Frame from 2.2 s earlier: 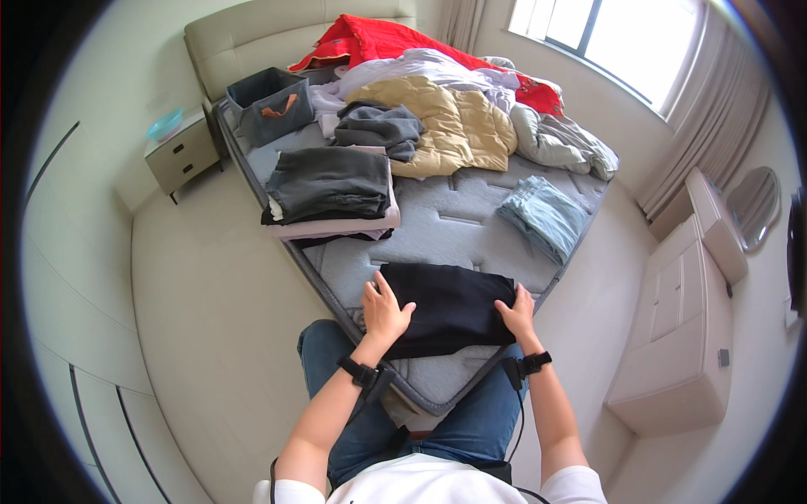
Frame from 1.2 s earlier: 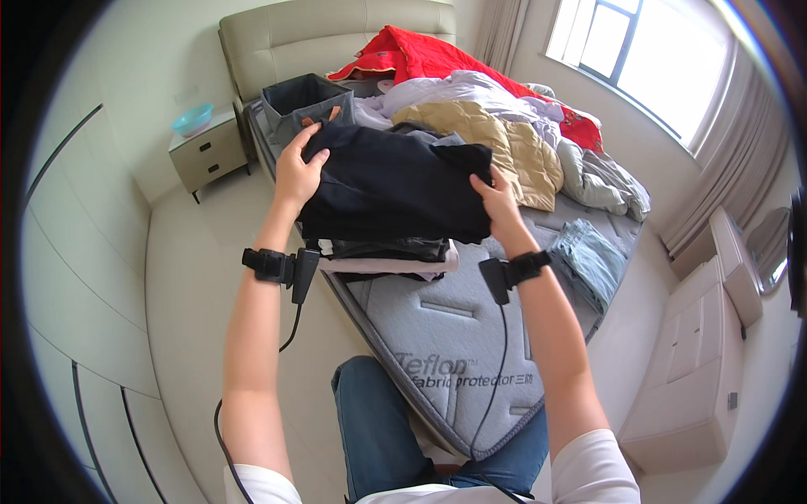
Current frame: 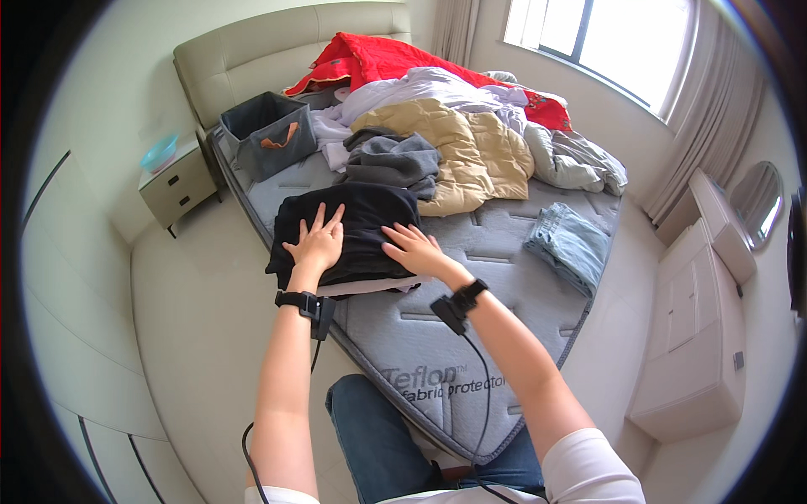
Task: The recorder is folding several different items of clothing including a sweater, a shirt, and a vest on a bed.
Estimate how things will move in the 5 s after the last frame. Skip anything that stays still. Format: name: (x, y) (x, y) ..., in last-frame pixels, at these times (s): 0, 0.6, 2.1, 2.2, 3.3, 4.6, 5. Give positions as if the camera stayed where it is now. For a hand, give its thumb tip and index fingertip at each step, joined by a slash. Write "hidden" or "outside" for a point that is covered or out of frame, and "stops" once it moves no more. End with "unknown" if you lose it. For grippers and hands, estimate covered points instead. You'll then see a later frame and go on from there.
gray buttoned cardigan: (392, 161) (392, 161) (528, 195) (518, 193) (478, 89) (717, 328) (658, 383)
tan puffer vest: (464, 154) (464, 154) (517, 242) (508, 239) (509, 140) (638, 209) (638, 209)
left hand: (340, 222)/(340, 204) (456, 303)/(463, 276) unknown
right hand: (385, 247)/(386, 225) (485, 314)/(503, 275) (583, 182)/(584, 175) (580, 186)/(582, 176) (523, 88)/(537, 75) (658, 144)/(655, 137) (620, 257)/(617, 201)

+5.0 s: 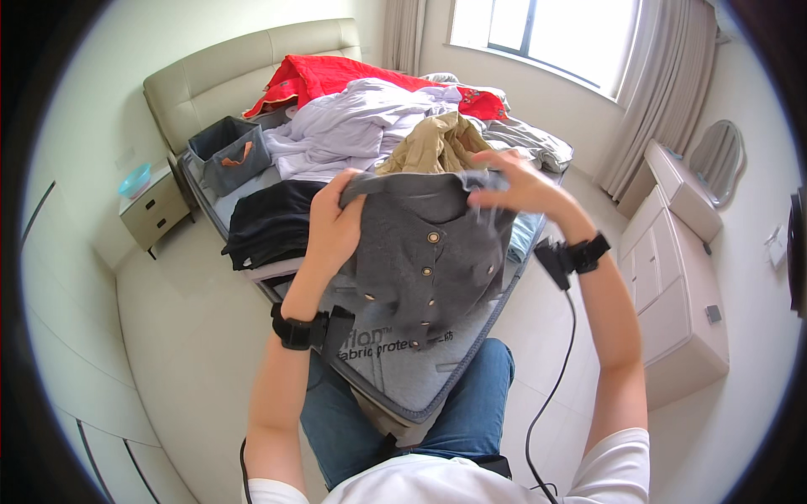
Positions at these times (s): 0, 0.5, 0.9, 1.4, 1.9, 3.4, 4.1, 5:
gray buttoned cardigan: (429, 258) (404, 247) (398, 234) (375, 228) (400, 335) (413, 361) (394, 371) (413, 367)
left hand: (369, 191)/(372, 180) (346, 161)/(350, 147) (289, 124)/(290, 120) (116, 62)/(113, 42) (250, 187)/(247, 180) (461, 325)/(452, 286) unknown
right hand: (476, 201)/(476, 158) (456, 200)/(455, 205) (513, 185)/(510, 169) (645, 107)/(626, 91) (570, 168)/(560, 164) (552, 321)/(548, 325) (589, 391)/(586, 389) (508, 308)/(500, 302)

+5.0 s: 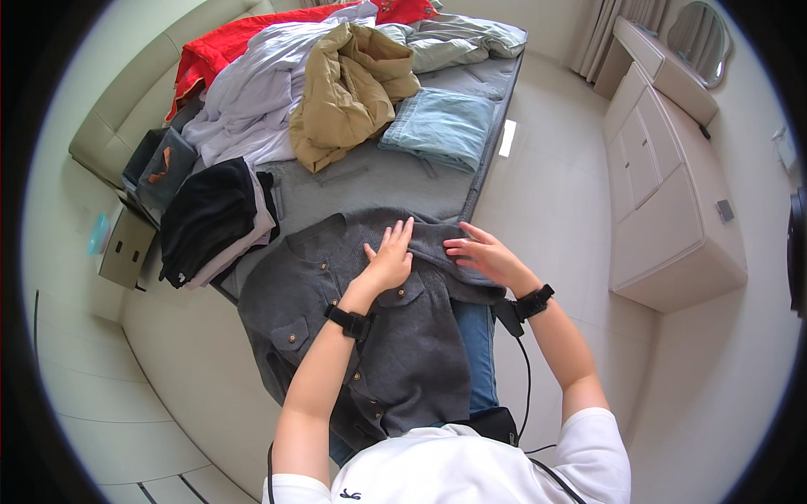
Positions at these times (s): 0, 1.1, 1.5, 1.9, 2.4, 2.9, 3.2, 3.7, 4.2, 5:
gray buttoned cardigan: (372, 330) (356, 329) (351, 329) (354, 330) (353, 327) (352, 325) (350, 326) (333, 332) (344, 326) (340, 330)
left hand: (412, 252)/(409, 220) (389, 257)/(397, 246) (355, 275)/(335, 252) (355, 278)/(333, 255) (358, 272)/(335, 252) (267, 351)/(246, 343) (270, 369)/(267, 366) (251, 394)/(245, 379) (256, 446)/(258, 438) (226, 444)/(224, 433)
right hand: (466, 235)/(456, 227) (391, 229)/(396, 213) (412, 219)/(421, 200) (408, 239)/(423, 216) (396, 239)/(387, 202) (349, 282)/(342, 247) (279, 286)/(275, 257) (258, 362)/(249, 354) (241, 342)/(233, 333) (287, 347)/(248, 323)

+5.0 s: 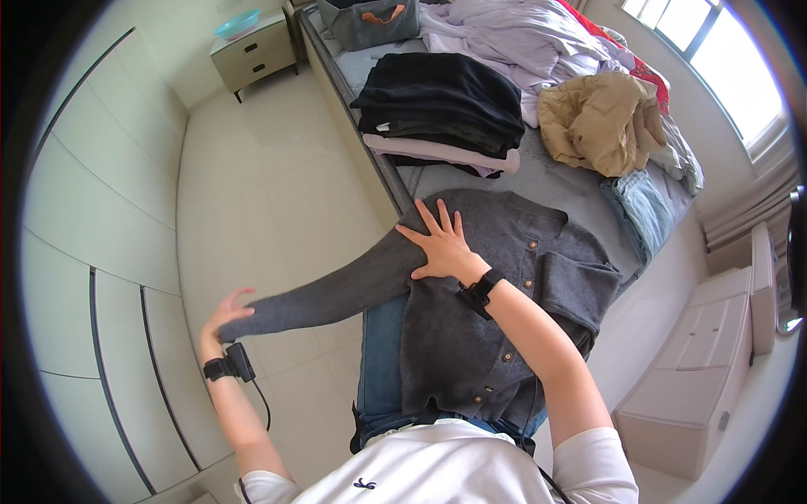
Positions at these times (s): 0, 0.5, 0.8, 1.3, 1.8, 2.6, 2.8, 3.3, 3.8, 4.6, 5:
gray buttoned cardigan: (498, 302) (499, 303) (499, 300) (495, 301) (506, 307) (513, 311) (508, 309) (518, 314) (505, 313) (527, 318) (541, 267)
left hand: (253, 312)/(257, 297) (385, 230)/(389, 224) (381, 231)/(379, 221) (361, 262)/(359, 277) (349, 181)/(344, 180) (511, 249)/(512, 238) (470, 243)/(470, 211) (452, 274)/(445, 230) (427, 361)/(420, 326) (399, 312)/(417, 297) (433, 177)/(434, 169)
right hand: (419, 274)/(401, 223) (423, 256)/(423, 209) (428, 239)/(416, 204) (428, 230)/(425, 221) (481, 219)/(480, 211) (533, 257)/(539, 239) (489, 274)/(507, 232) (537, 321)/(539, 301) (532, 422)/(532, 400) (606, 381)/(609, 378) (646, 269)/(643, 254)

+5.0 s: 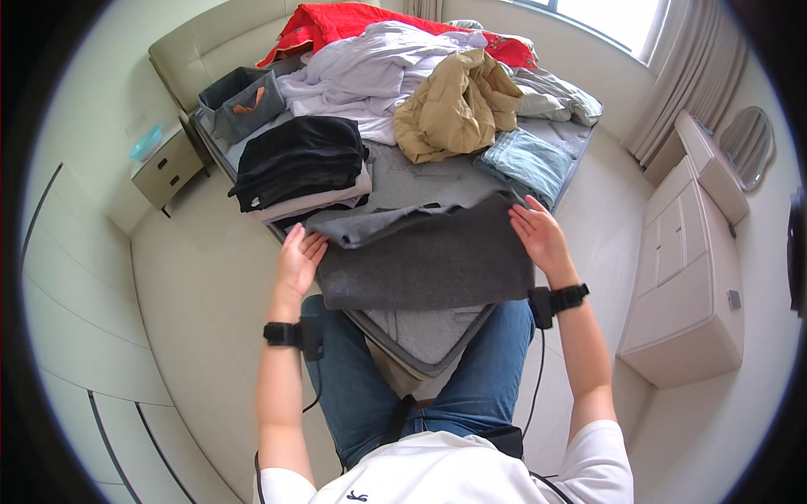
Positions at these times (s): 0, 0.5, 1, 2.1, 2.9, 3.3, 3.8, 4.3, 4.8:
gray buttoned cardigan: (425, 258) (416, 256) (421, 257) (368, 252) (406, 234) (526, 141) (532, 150) (539, 149) (539, 149)
left hand: (303, 225)/(308, 219) (359, 270)/(346, 241) (429, 279)/(426, 258) (334, 262)/(311, 254) (372, 227)/(354, 192) (492, 131)/(500, 103) (513, 157)/(515, 149) (400, 156)/(400, 132) (253, 165)/(241, 184)
right hand: (533, 210)/(525, 198) (455, 272)/(457, 240) (511, 254)/(516, 248) (345, 275)/(348, 258) (434, 232)/(435, 200) (554, 155)/(562, 130) (540, 163)/(549, 155) (508, 162)/(520, 147) (347, 147)/(372, 152)

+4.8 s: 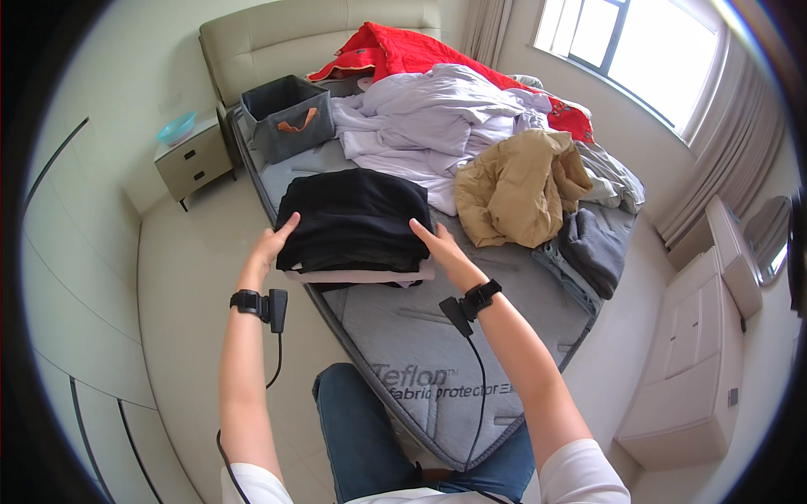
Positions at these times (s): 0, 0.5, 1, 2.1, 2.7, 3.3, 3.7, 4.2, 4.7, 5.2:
black folded sweater: (354, 214) (352, 212) (356, 209) (303, 170) stops
tan puffer vest: (520, 188) (520, 188) (520, 188) (520, 188) (527, 192) (551, 194) (468, 341) (430, 405) (433, 386) (576, 276)
stack of folded dark gray and pink clothes: (358, 267) (357, 266) (360, 265) (319, 208) stops
left hand: (296, 211)/(276, 224) (307, 214)/(311, 231) (311, 212)/(319, 228) (268, 189)/(281, 196) (312, 205)/(288, 186) (436, 292)/(410, 232) (301, 352)/(324, 339) (337, 350)/(332, 332) (378, 258)/(372, 249) (582, 64)/(511, 41)
right hand: (413, 221)/(432, 225) (406, 222)/(399, 238) (412, 223)/(404, 231) (376, 172)/(375, 177) (534, 190)/(556, 182) (687, 125)/(670, 105) (591, 403)/(579, 372) (559, 353)/(548, 349) (511, 285)/(506, 269) (643, 117)/(629, 92)

